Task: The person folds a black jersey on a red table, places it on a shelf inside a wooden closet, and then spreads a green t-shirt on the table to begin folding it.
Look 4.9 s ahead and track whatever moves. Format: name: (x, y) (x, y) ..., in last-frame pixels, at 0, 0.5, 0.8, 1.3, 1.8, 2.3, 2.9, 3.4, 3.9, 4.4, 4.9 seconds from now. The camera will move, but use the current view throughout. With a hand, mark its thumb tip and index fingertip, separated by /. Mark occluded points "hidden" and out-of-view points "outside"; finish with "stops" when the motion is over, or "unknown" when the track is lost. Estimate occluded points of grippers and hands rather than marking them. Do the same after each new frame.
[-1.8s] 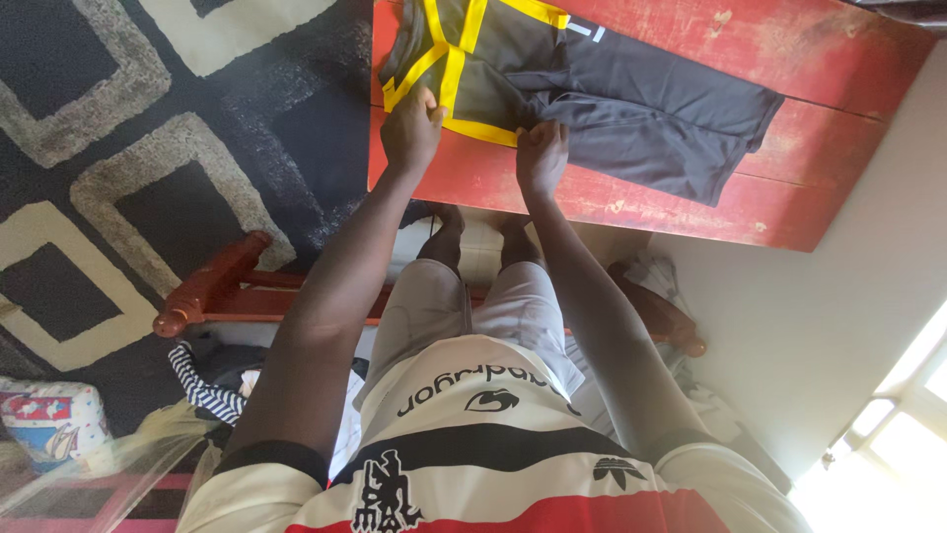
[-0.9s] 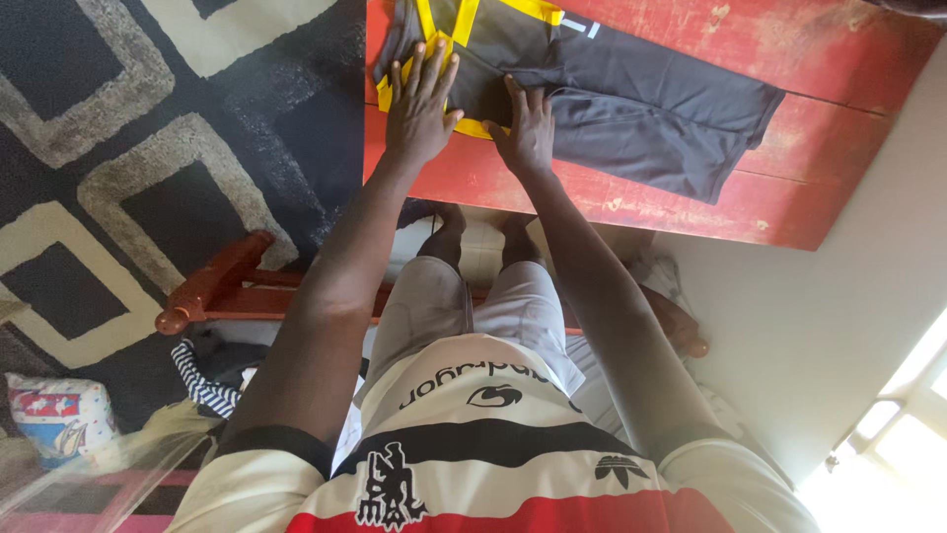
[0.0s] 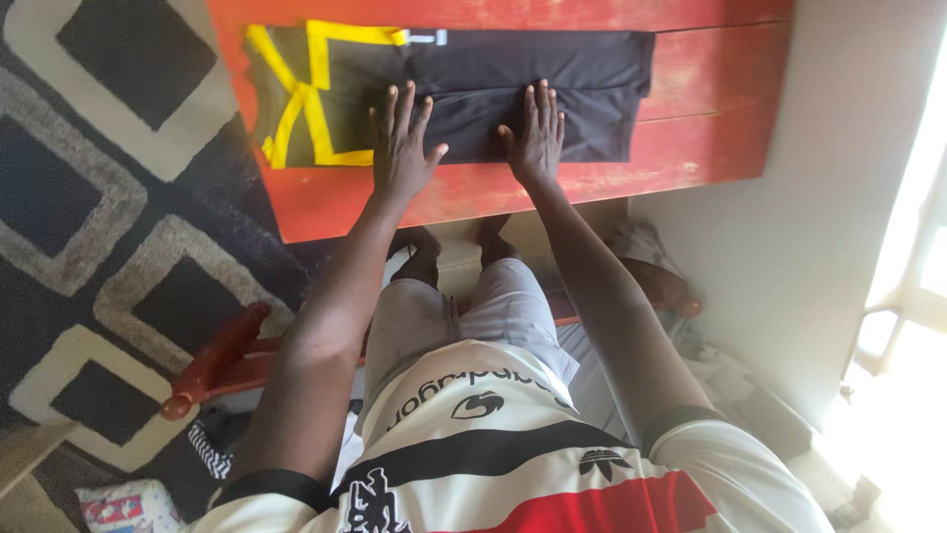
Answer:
black jersey with yellow trim: (451, 96) (465, 95) (462, 96) (453, 93) (427, 94) (400, 91) (384, 93) (385, 95) (395, 90) (427, 101) (463, 111)
left hand: (446, 150)/(428, 98) (537, 137)/(534, 96) (577, 118)/(571, 94) (594, 96)/(582, 81) (526, 69)/(521, 60) (440, 83)/(454, 72) (383, 93)/(404, 82) (395, 106)/(385, 92) (430, 100)/(418, 65) (462, 113)/(450, 78) (492, 99)/(492, 78)
right hand: (502, 129)/(533, 86) (617, 107)/(669, 87) (610, 98)/(652, 79) (595, 87)/(610, 69) (518, 107)/(550, 61) (464, 114)/(482, 71) (418, 104)/(441, 63) (442, 102)/(448, 75) (498, 105)/(527, 90) (531, 112)/(538, 105) (532, 128)/(543, 84)

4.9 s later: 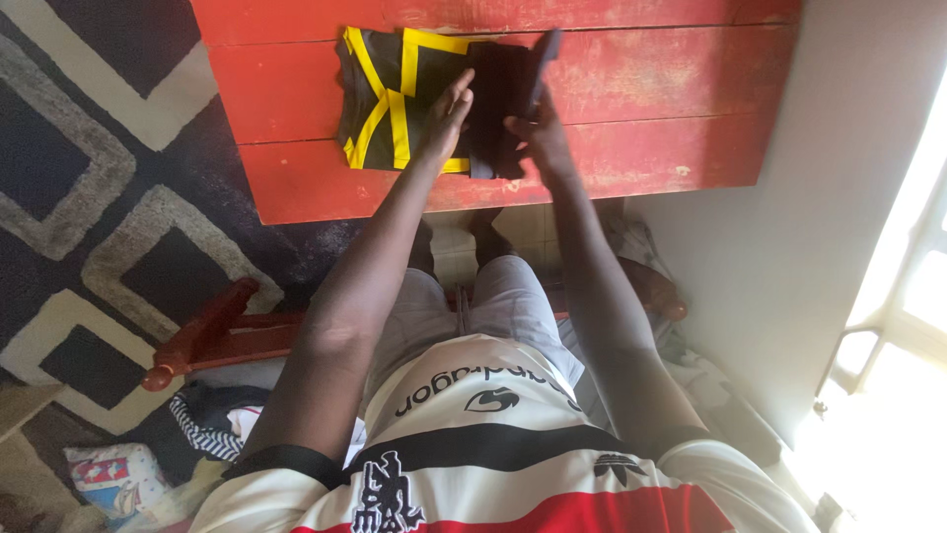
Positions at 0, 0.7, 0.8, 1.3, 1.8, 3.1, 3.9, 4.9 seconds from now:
black jersey with yellow trim: (441, 101) (427, 101) (426, 97) (429, 101) (428, 101) (379, 95) (372, 100) (346, 106)
left hand: (471, 90)/(474, 67) (443, 85)/(422, 53) (440, 92)/(417, 63) (457, 134)/(451, 84) (452, 132)/(442, 80) (337, 115)/(339, 97) (351, 151)/(337, 135) (278, 120)/(349, 90)
right hand: (512, 123)/(526, 77) (434, 135)/(454, 85) (446, 127)/(456, 80) (456, 127)/(475, 70) (485, 122)/(511, 107) (350, 114)/(343, 107) (367, 124)/(389, 70) (327, 140)/(317, 84)

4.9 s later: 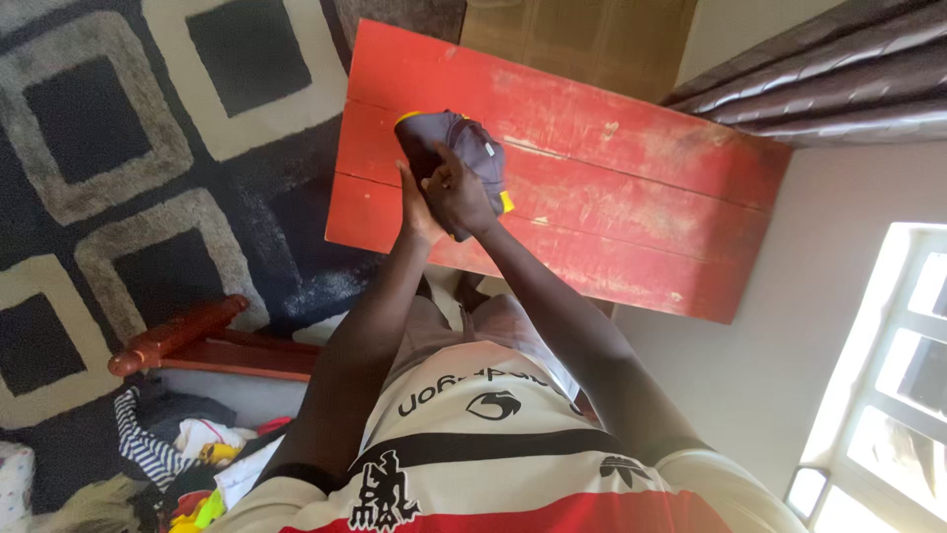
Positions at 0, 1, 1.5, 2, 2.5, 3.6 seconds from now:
black jersey with yellow trim: (453, 166) (465, 131) (262, 127) outside outside outside
left hand: (398, 160)/(457, 156) (415, 128)/(461, 110) (189, 146)/(245, 109) outside outside outside
right hand: (431, 184)/(439, 145) (504, 155)/(497, 119) (368, 134)/(342, 112) (72, 200)/(60, 165) outside outside

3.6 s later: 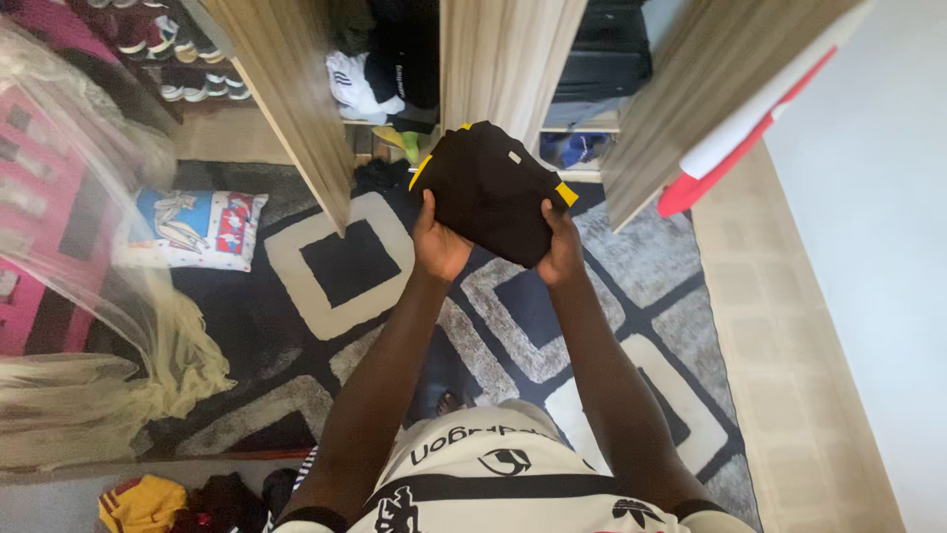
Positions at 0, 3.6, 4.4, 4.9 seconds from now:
black jersey with yellow trim: (491, 190) outside outside outside
left hand: (424, 193)/(456, 173) outside outside outside
right hand: (547, 202)/(535, 187) outside outside outside

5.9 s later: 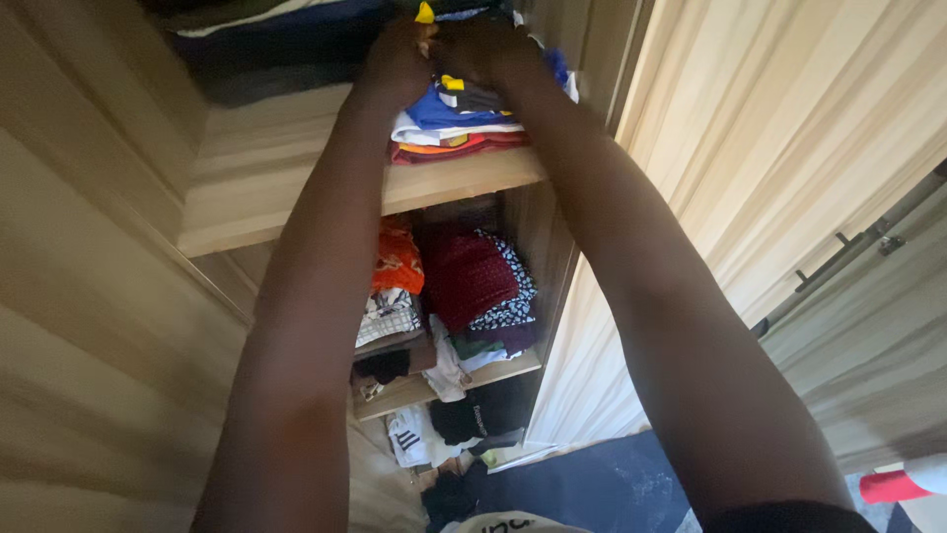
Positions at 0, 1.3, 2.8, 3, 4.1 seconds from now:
black jersey with yellow trim: (466, 62) (461, 64) (498, 110) (498, 110) hidden
left hand: (431, 35)/(439, 18) (433, 49)/(444, 12) (413, 243)/(471, 178) (451, 306)/(510, 241) outside
right hand: (425, 46)/(438, 43) (454, 27)/(463, 20) (687, 215)/(590, 175) (733, 313)/(639, 250) outside

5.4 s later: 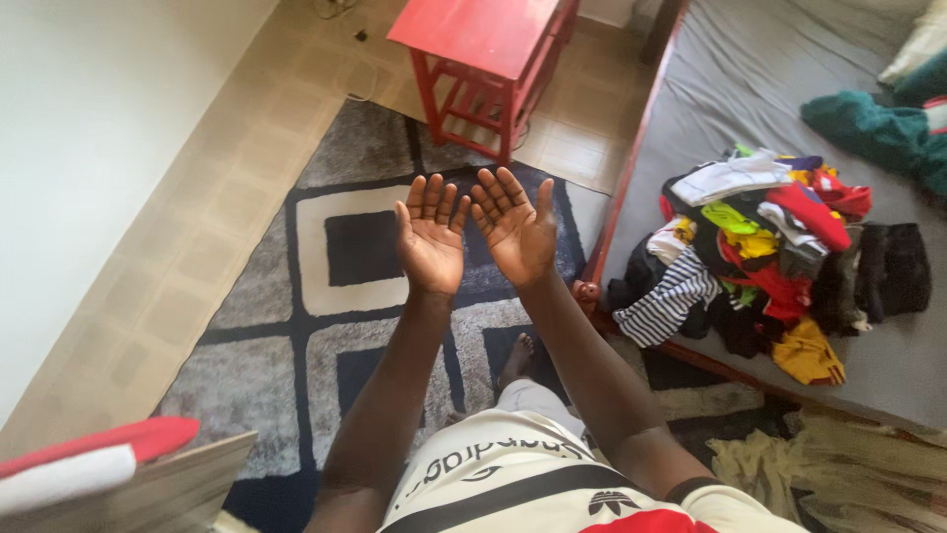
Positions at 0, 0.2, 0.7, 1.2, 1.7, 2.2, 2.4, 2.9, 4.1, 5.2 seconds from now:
green t-shirt: (741, 151) (741, 151) (741, 151) (741, 151) (741, 151) (741, 151) (741, 151) (741, 151) (839, 111) outside
left hand: (395, 206)/(421, 180) (442, 162)/(468, 144) (592, 106)/(618, 103) (668, 70)/(692, 75) outside/(710, 2) outside/(770, 4) outside (786, 4)/(789, 19) outside/(792, 10) outside
right hand: (554, 182)/(503, 172) (595, 156)/(550, 142) (725, 142)/(691, 119) (766, 134)/(741, 111) (772, 73)/(753, 49) (805, 77)/(794, 56) (821, 79)/(813, 63) (797, 125)/(789, 125) (857, 118)/(852, 131) outside

